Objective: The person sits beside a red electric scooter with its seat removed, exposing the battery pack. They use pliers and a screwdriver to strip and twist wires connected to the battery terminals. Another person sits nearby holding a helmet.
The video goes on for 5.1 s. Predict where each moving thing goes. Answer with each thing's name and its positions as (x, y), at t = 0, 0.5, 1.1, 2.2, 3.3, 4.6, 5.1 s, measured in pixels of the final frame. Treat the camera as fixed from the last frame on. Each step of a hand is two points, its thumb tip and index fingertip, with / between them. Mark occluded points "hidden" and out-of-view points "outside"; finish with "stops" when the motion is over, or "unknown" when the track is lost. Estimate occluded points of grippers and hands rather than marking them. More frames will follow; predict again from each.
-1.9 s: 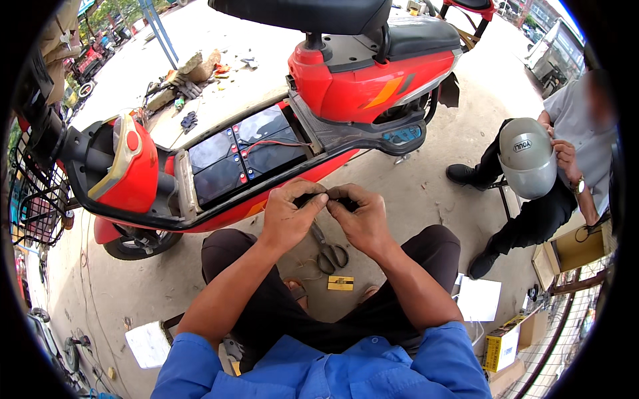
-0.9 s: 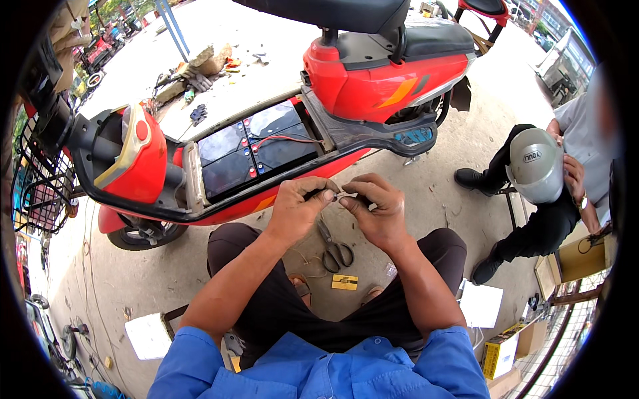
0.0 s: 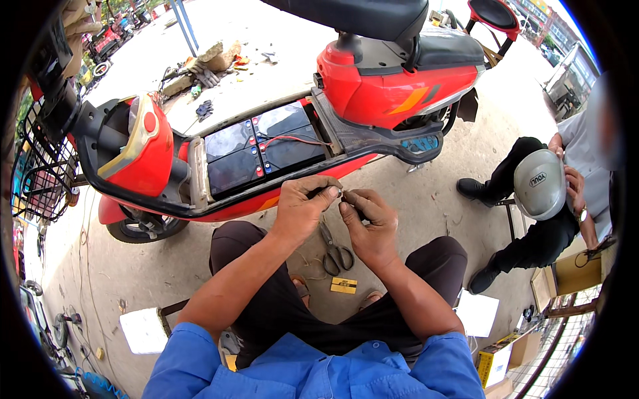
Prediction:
small black connector with metal tip: (324, 192) (329, 198) (334, 201) (341, 208) (344, 210) (342, 204) (345, 211)
thin yellow wire piece: (341, 195) (346, 197) (289, 190) (294, 179) (299, 180) (289, 186) (298, 180)
left hand: (337, 191)/(341, 187) (339, 198)/(342, 191) (347, 205)/(348, 196) (345, 210)/(341, 203) (346, 213)/(346, 205) (348, 208)/(348, 198) (340, 211)/(350, 203)
right hand: (343, 205)/(345, 196) (353, 200)/(350, 200) (354, 199)/(354, 206) (357, 200)/(355, 211) (359, 202)/(356, 214) (359, 207)/(363, 197) (358, 206)/(359, 215)

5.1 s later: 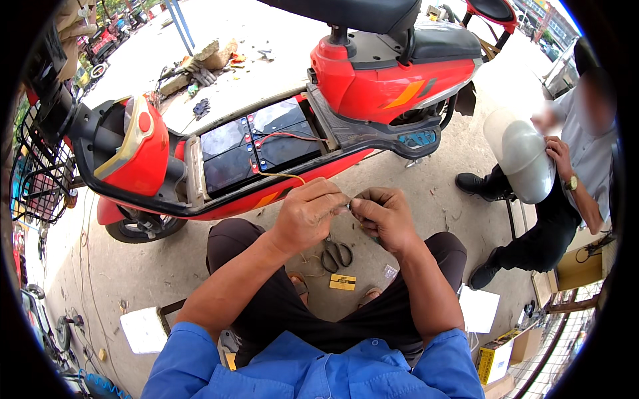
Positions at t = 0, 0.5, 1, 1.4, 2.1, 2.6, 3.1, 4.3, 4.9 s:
small black connector with metal tip: (340, 207) (339, 202) (338, 201) (340, 203) (335, 190) (339, 201) (354, 216) (339, 204) (323, 196)
thin yellow wire piece: (293, 177) (287, 181) (289, 181) (289, 181) (276, 189) (279, 185) (291, 186) hidden hidden
thin yellow wire piece: hidden hidden hidden hidden hidden hidden hidden (348, 184) (343, 196)
left hand: (335, 207)/(345, 199) (341, 205)/(343, 196) (342, 205)/(343, 195) (338, 205)/(342, 197) (343, 192)/(341, 187) (346, 203)/(342, 198) (355, 219)/(356, 211) (351, 216)/(350, 208) (339, 199)/(342, 196)
right hand: (354, 202)/(355, 211) (357, 197)/(355, 204) (351, 199)/(353, 201) (349, 197)/(350, 204) (377, 197)/(379, 199) (391, 215)/(392, 215) (384, 215)/(387, 214) (343, 198)/(343, 196) (340, 214)/(341, 208)

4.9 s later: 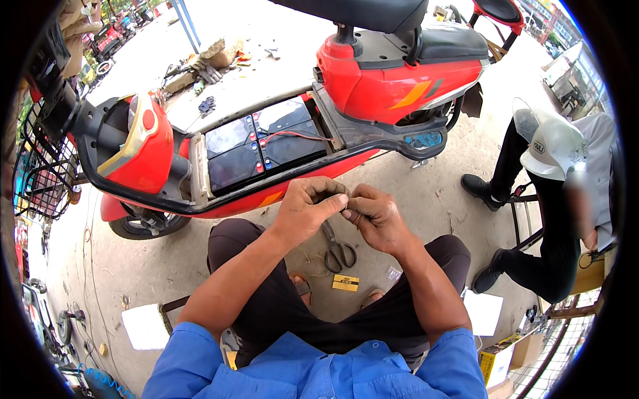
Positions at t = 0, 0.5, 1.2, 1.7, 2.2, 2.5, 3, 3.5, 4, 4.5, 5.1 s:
thin yellow wire piece: (348, 197) (343, 208) (343, 205) (344, 204) (345, 202) (345, 201) (345, 199) (349, 195) (350, 202) (352, 198) (343, 222)
left hand: (344, 200)/(347, 197) (342, 199)/(343, 198) (336, 196)/(341, 196) (335, 193)/(341, 193) (333, 191)/(341, 191) (333, 190)/(339, 191) (335, 188)/(339, 187) (338, 189)/(343, 187) (347, 197)/(349, 191) (349, 200)/(347, 199) (346, 197)/(349, 197)

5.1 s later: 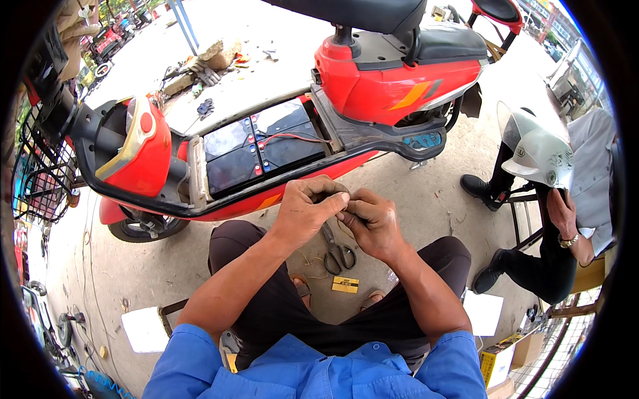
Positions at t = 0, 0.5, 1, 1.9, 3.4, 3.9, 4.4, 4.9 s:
thin yellow wire piece: (341, 224) (342, 222) (343, 215) (342, 217) (343, 221) (346, 209) (348, 214) (347, 221)

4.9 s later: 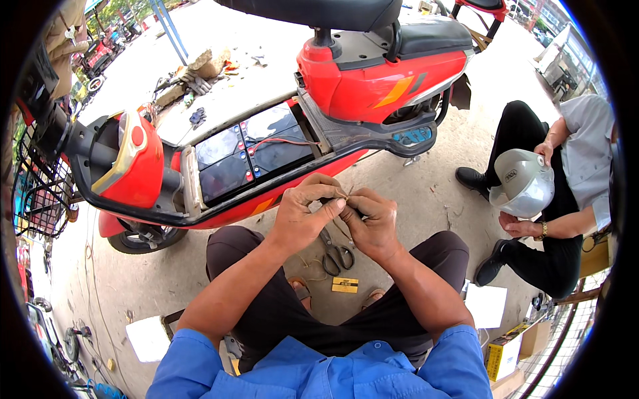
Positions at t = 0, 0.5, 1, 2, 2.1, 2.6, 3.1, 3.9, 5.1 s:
small black connector with metal tip: (330, 200) (331, 201) (328, 203) (322, 198) (322, 198) (316, 197) (319, 198) (320, 197) (325, 199)
thin yellow wire piece: (338, 221) (347, 195) (341, 203) (344, 195) (341, 197) (337, 195) (336, 201) (338, 200) (341, 199)
left hand: (342, 205)/(343, 197) (339, 203)/(341, 205) (336, 204)/(334, 201) (333, 200)/(335, 199) (333, 199)/(335, 198) (328, 197)/(328, 198) (328, 200)/(326, 200) (330, 199)/(328, 201) (335, 201)/(333, 198)
right hand: (338, 206)/(344, 204) (357, 199)/(355, 185) (350, 199)/(350, 213) (352, 196)/(352, 196) (351, 200)/(355, 194) (343, 202)/(345, 205) (343, 196)/(344, 210) (345, 198)/(345, 208) (347, 200)/(350, 197)

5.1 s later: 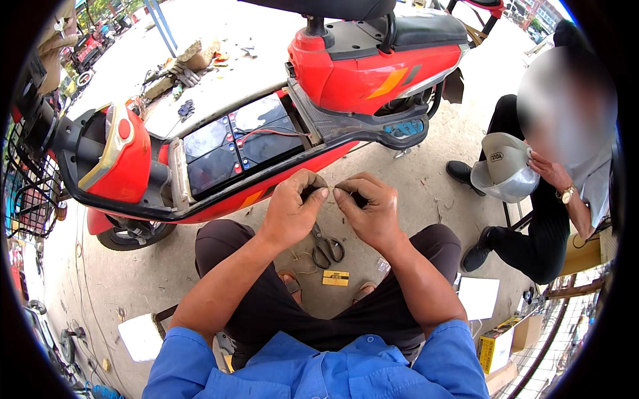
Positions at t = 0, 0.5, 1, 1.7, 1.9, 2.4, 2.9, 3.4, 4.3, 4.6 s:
right hand: (338, 193)/(340, 189) (343, 190)/(348, 202) (338, 196)/(342, 190) (339, 190)/(331, 197) (336, 197)/(341, 187) (341, 187)/(343, 203) (338, 196)/(343, 189) (343, 187)/(339, 207) (342, 199)/(342, 192) (339, 199)/(344, 197)

